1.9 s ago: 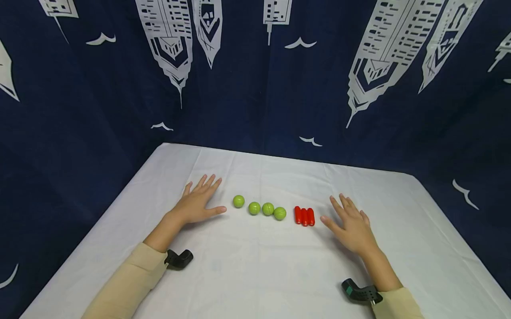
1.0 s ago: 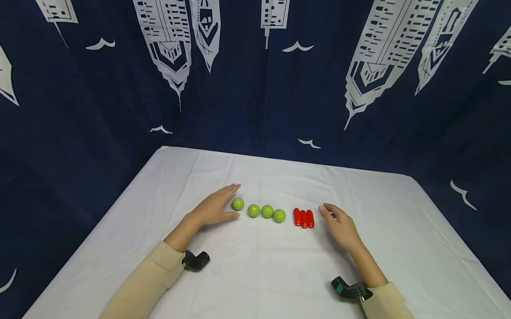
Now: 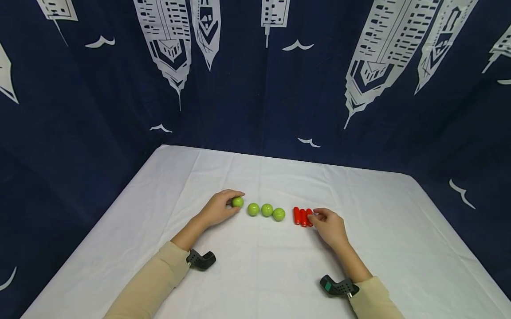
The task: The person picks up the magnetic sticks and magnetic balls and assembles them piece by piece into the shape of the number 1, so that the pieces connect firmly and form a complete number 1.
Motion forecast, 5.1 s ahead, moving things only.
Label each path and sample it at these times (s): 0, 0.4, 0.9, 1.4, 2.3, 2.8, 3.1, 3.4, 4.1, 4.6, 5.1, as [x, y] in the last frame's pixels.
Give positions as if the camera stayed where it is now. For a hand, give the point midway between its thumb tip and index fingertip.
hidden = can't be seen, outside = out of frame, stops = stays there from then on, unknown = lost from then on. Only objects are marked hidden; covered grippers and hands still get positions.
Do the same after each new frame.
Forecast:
green magnetic ball: [237, 202] [237, 201] [238, 198] [244, 195] [261, 198] [265, 200] [266, 201] [265, 202] [267, 204] [266, 205] [263, 203]
red magnetic stick: [310, 217] [311, 216] [313, 214] [305, 211] [285, 215] [275, 220] [270, 223] [268, 224] [268, 222] stops
left hand: [248, 202] [247, 202] [248, 198] [252, 194] [268, 197] [273, 199] [273, 199] [273, 200] [274, 202] [269, 199] [265, 214]
right hand: [318, 214] [319, 218] [320, 217] [312, 212] [291, 215] [282, 221] [276, 224] [274, 225] stops

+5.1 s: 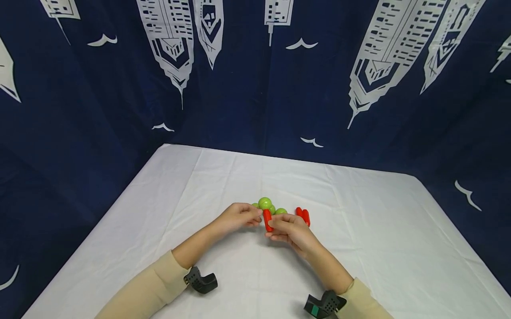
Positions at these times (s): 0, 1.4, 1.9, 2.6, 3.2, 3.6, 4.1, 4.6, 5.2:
green magnetic ball: [265, 203] [255, 197] [245, 190] [241, 191] stops
red magnetic stick: [268, 221] [258, 214] [247, 205] [242, 206] stops
left hand: [267, 214] [266, 211] [255, 203] [250, 203] stops
right hand: [274, 222] [270, 225] [272, 221] [278, 192] [269, 193] [261, 202] stops

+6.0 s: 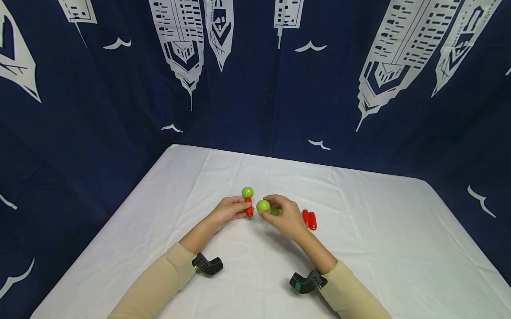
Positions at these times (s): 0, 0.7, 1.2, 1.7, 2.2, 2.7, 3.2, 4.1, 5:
green magnetic ball: [263, 206] [257, 219] [254, 224] [250, 223] [251, 223] [252, 219] stops
left hand: [256, 205] [256, 205] [256, 205] [257, 206] [257, 206] [256, 207] [255, 213] [260, 221] [261, 219]
right hand: [266, 207] [262, 220] [258, 225] [256, 225] [256, 225] [257, 221] [258, 221] [259, 223] [285, 207]

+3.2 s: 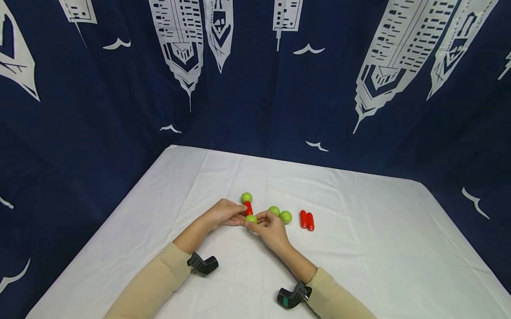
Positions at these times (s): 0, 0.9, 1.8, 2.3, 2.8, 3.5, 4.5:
red magnetic stick: [310, 222] [310, 222] [310, 222] [310, 222] [311, 222] [314, 223] [302, 198]
right hand: [256, 221] [257, 223] [283, 207] [313, 201] [317, 218] [319, 222] [309, 196]

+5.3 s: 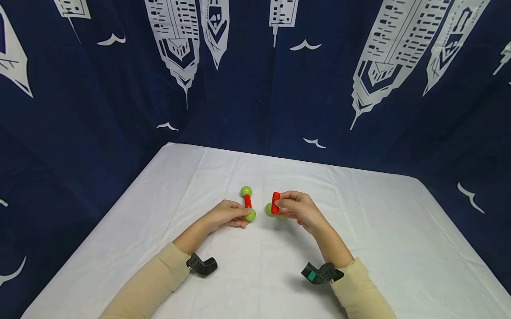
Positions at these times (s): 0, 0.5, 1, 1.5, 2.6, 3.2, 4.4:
red magnetic stick: [275, 203] [261, 219] [253, 230] stops
right hand: [282, 201] [267, 217] [259, 228] [256, 230] [256, 229] [256, 229] [253, 233]

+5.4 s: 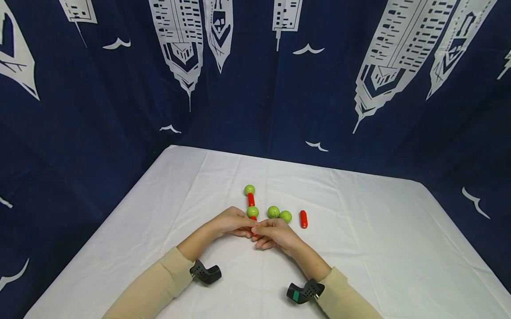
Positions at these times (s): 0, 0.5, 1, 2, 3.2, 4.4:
right hand: [257, 231] [260, 231] [275, 212] [278, 212] [282, 207] [276, 206]

